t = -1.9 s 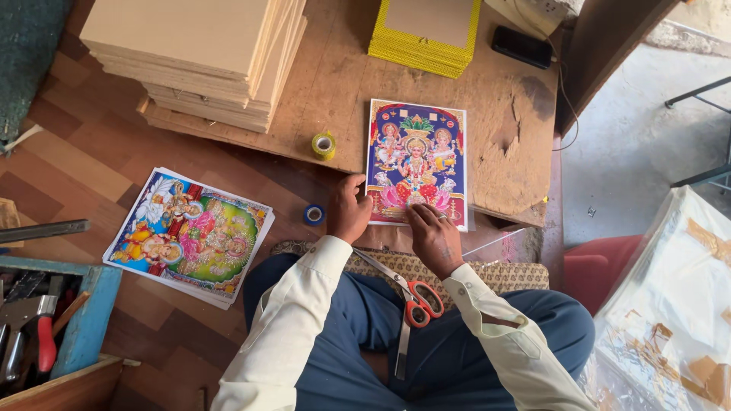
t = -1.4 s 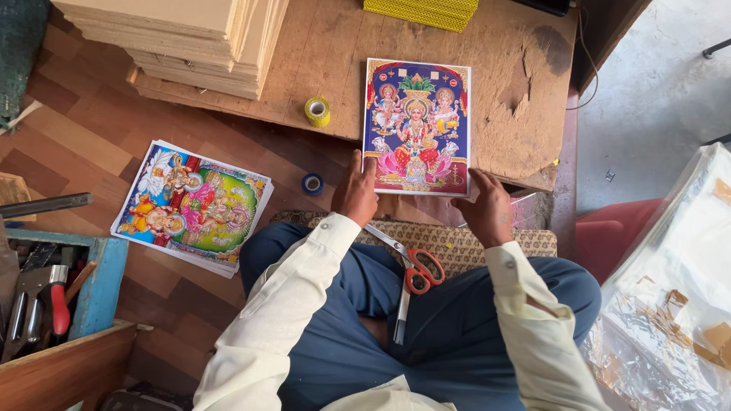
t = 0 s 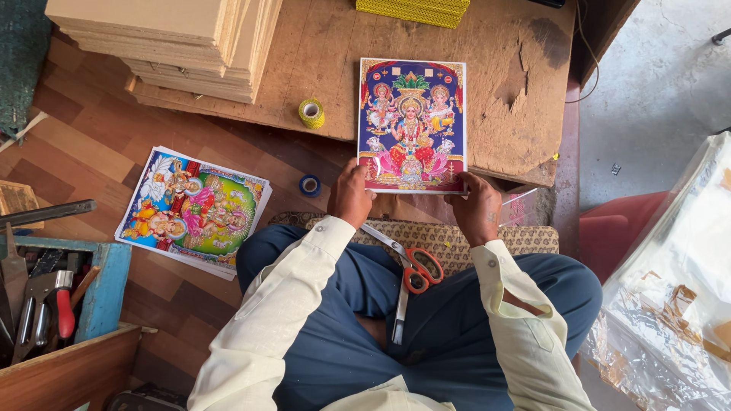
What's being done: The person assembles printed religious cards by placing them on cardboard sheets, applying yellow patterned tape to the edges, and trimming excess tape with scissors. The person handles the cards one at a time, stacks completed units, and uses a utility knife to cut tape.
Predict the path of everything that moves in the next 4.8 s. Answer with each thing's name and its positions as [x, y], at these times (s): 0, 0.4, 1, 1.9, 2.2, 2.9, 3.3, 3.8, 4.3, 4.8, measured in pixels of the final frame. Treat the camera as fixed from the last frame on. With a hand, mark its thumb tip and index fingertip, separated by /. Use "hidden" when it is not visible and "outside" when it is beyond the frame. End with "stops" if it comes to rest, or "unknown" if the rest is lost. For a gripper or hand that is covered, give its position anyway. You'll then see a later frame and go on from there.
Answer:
yellow patterned tape roll: [311, 113] [311, 113] [311, 113] [311, 113] [311, 113] [311, 113] [312, 114] [410, 219] [406, 221] [405, 215]
left hand: [374, 194]/[367, 171] [370, 187]/[363, 162] [370, 180]/[362, 158] [368, 182]/[361, 162] [370, 181]/[363, 162] [371, 165]/[349, 138] [324, 128]/[316, 112] [400, 230]/[404, 217] [409, 233]/[400, 224] [414, 226]/[395, 221]
right hand: [447, 196]/[460, 173] [444, 195]/[460, 170] [443, 191]/[457, 169] [445, 191]/[460, 171] [445, 189]/[461, 170] [455, 186]/[483, 162] [408, 248]/[411, 235] [429, 223]/[418, 209] [420, 222]/[418, 217] [417, 212]/[416, 212]

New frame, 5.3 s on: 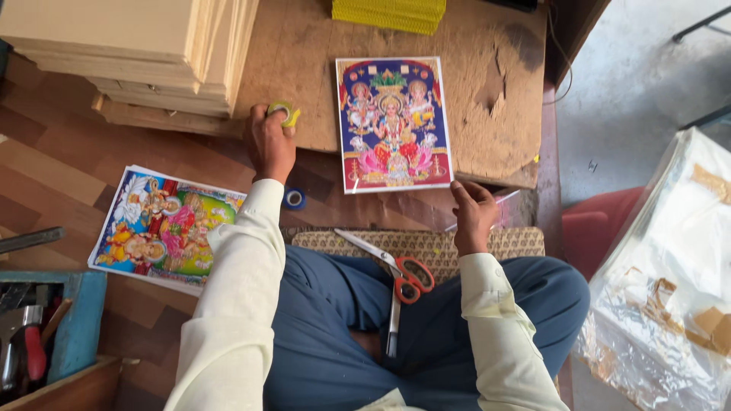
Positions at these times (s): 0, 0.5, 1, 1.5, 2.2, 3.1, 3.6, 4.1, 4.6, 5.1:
orange-handled scissors: [396, 266] [396, 266] [394, 275] [385, 288] [417, 265] [418, 261] [418, 262] [418, 262] [428, 259] [429, 258]
left hand: [292, 129]/[289, 117] [379, 187]/[373, 180] [399, 200]/[403, 204] [404, 198]/[408, 204] [409, 209]/[412, 211] [408, 214]/[410, 215] [408, 214]/[411, 216] [412, 216]/[415, 219] [419, 226]/[422, 229] [419, 228]/[423, 231]
right hand: [456, 184]/[463, 183] [457, 175]/[459, 177] [408, 279]/[410, 266] [396, 295]/[393, 277] [418, 274]/[408, 272] [407, 268]/[408, 260] [406, 271]/[408, 260] [410, 270]/[410, 262] [420, 261]/[416, 263] [422, 261]/[417, 260]

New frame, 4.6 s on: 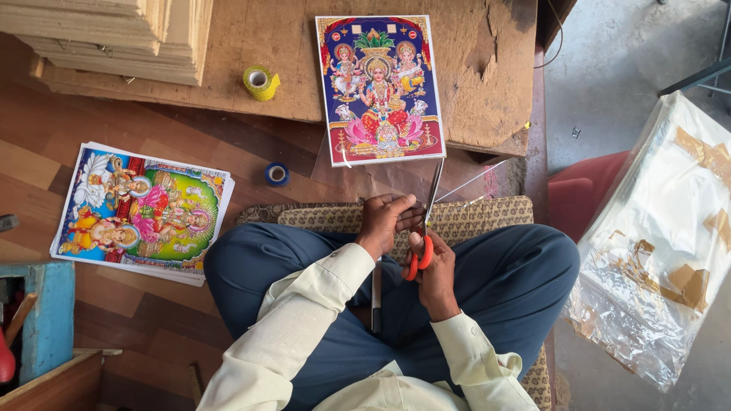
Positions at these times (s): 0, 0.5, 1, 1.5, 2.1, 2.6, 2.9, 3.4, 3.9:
orange-handled scissors: [425, 231] [424, 230] [432, 223] [432, 218] [436, 214] [441, 202] [441, 200] [448, 192] [452, 184]
left hand: [410, 197]/[413, 200] [410, 199]/[414, 202] [414, 204]/[417, 208] [414, 206]/[416, 210] [414, 208]/[416, 209] [413, 210]/[417, 212] [413, 210]/[415, 212] [413, 214]/[416, 215] [412, 217]/[413, 220]
right hand: [413, 233]/[408, 235] [415, 232]/[408, 232] [423, 226]/[415, 223] [427, 219]/[419, 226] [430, 214]/[425, 227] [434, 200]/[428, 212] [435, 199]/[430, 211] [442, 190]/[433, 195] [448, 180]/[437, 186]

